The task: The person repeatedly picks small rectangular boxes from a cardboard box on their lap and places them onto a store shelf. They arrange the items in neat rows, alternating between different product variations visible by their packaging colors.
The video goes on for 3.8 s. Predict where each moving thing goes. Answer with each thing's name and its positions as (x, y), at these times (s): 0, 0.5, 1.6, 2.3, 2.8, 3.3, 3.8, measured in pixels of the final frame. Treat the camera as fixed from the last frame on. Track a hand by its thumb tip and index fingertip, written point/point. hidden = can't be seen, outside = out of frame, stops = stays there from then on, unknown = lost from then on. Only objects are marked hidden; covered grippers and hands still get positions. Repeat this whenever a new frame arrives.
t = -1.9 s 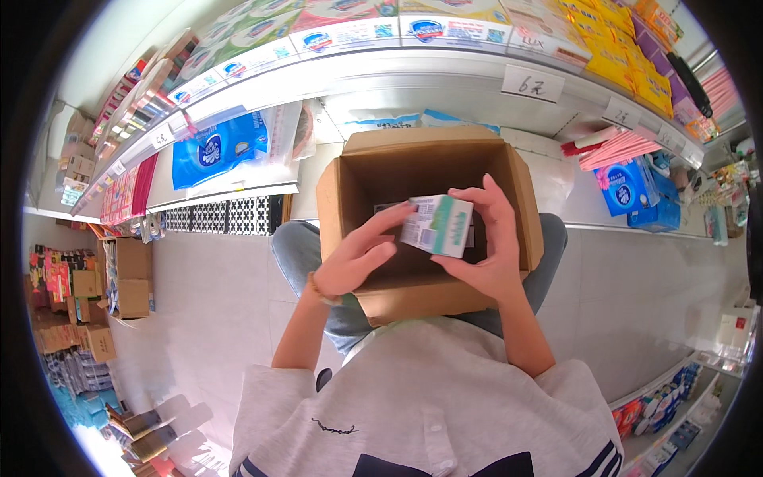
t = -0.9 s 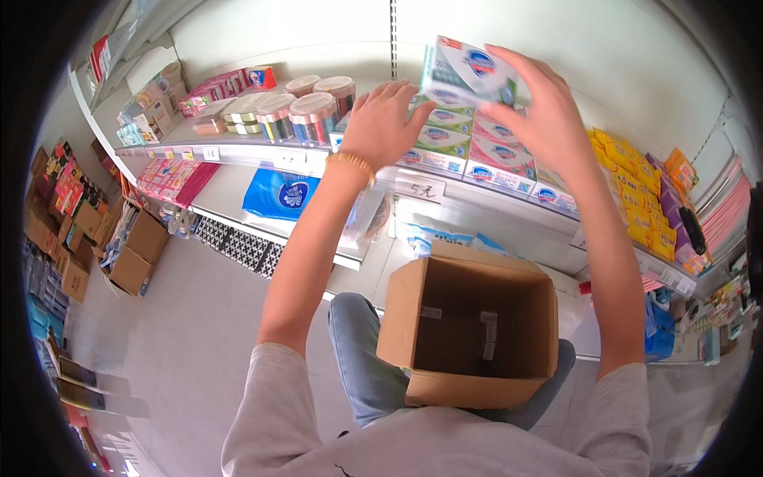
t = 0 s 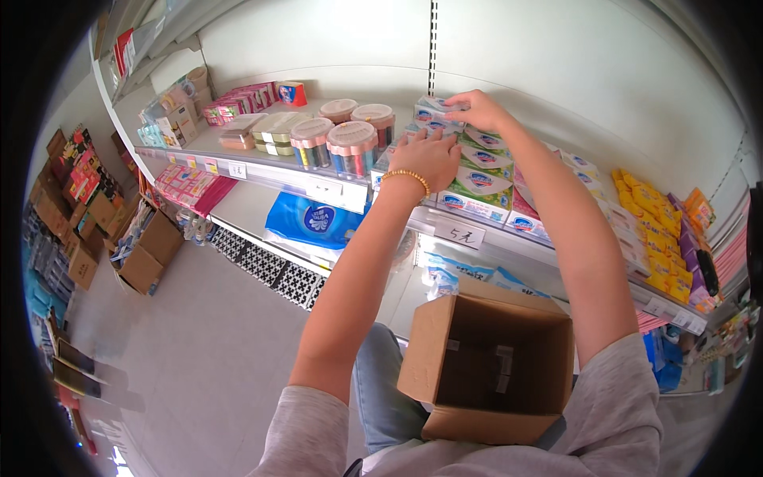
white and teal Safeguard soap box: (502, 383) (502, 383) (502, 383) (496, 381) (525, 374) (542, 373) (512, 354)
left hand: (454, 150)/(449, 137) (456, 150)/(457, 138) (485, 394)/(483, 391) (480, 391)/(487, 389) (485, 372)/(501, 377) (484, 384)/(496, 352) (481, 347)/(493, 333)
right hand: (442, 117)/(442, 105) (462, 97)/(464, 88) (487, 403)/(487, 402) (487, 404)/(489, 395) (526, 395)/(549, 370) (509, 393)/(557, 347) (509, 383)/(538, 333)

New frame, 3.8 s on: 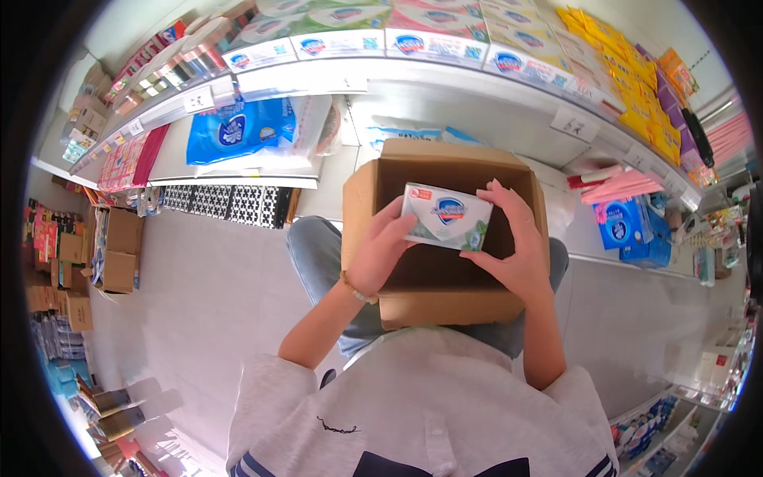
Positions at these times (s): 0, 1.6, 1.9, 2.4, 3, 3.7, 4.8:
white and teal Safeguard soap box: (447, 217) outside outside outside hidden hidden hidden
white and green Safeguard soap box: (476, 233) (476, 233) (476, 233) (476, 233) (476, 233) (465, 234) (486, 214)
left hand: (413, 215)/(430, 195) (358, 17)/(341, 2) (356, 18)/(341, 3) (355, 16)/(349, 3) (488, 186)/(496, 179) (462, 248)/(464, 245) (448, 241)/(477, 215)
right hand: (464, 256)/(485, 189) outside outside outside (484, 254)/(473, 249) (461, 277)/(457, 265) (490, 259)/(538, 206)

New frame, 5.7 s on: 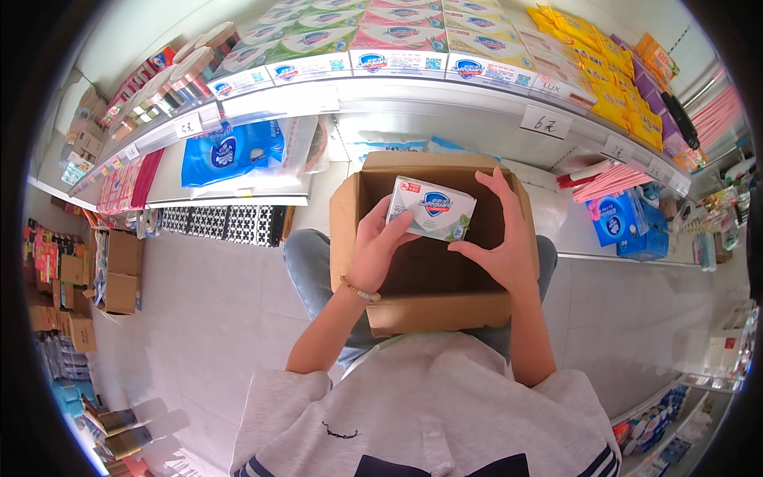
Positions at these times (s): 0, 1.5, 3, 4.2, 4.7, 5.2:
white and green Safeguard soap box: (432, 209) outside hidden hidden hidden hidden
white and pink Safeguard soap box: (396, 228) (396, 228) (396, 228) (389, 242) (459, 244) (434, 245)
left hand: (406, 210)/(414, 195) (352, 45)/(340, 35) (438, 250)/(440, 244) (398, 254)/(397, 247) (426, 252)/(443, 263) (417, 275)/(411, 203)
right hand: (450, 247)/(485, 171) outside (456, 275)/(453, 264) (451, 281)/(447, 265) (466, 263)/(475, 231) (461, 263)/(463, 231)

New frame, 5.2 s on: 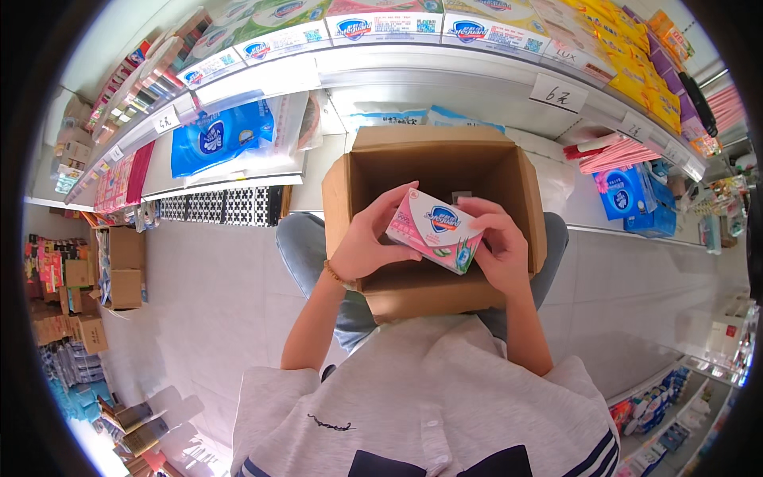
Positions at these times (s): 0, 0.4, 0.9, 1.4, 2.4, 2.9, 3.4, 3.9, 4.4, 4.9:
white and pink Safeguard soap box: (435, 230) (425, 225) (428, 199) outside outside outside outside outside stops
left hand: (418, 259)/(410, 181) (426, 256)/(405, 198) (421, 221)/(409, 167) (385, 48)/outside (428, 34)/outside (444, 36)/outside (443, 36)/outside (423, 39)/outside (456, 219)/(459, 214) (447, 220)/(455, 212)
right hand: (465, 244)/(467, 212) (455, 254)/(457, 196) (466, 219)/(475, 165) (472, 30)/outside outside outside outside outside (465, 252)/(462, 247) (456, 259)/(456, 243)

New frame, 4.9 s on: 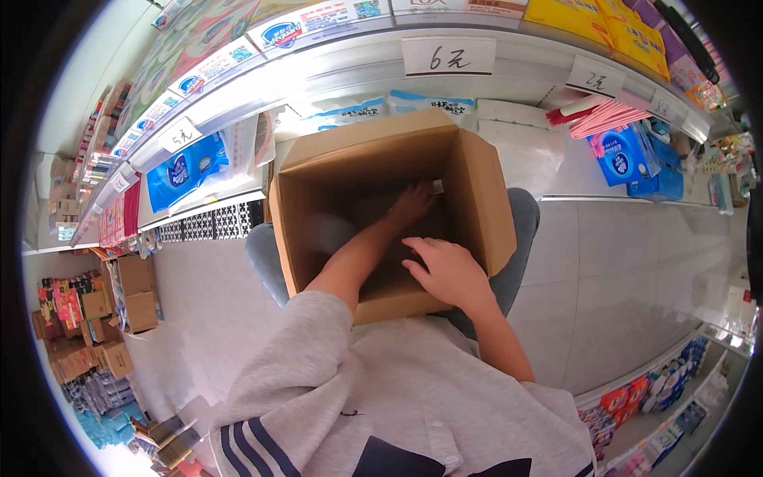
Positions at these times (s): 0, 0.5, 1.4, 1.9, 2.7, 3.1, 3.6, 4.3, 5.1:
white and yellow Safeguard soap box: (434, 187) (434, 197) (357, 209) (246, 199) (233, 118) hidden outside outside hidden
left hand: (425, 208)/(433, 198) (431, 211)/(432, 204) (362, 234)/(363, 190) (259, 200)/(217, 132) (227, 97)/(184, 52) (378, 9)/outside (387, 18)/outside (389, 14)/outside (371, 202)/(372, 200)
right hand: (408, 262)/(410, 244) (408, 261)/(410, 241) (370, 241)/(406, 190) (355, 223)/(360, 132) (335, 124)/(241, 51) unknown

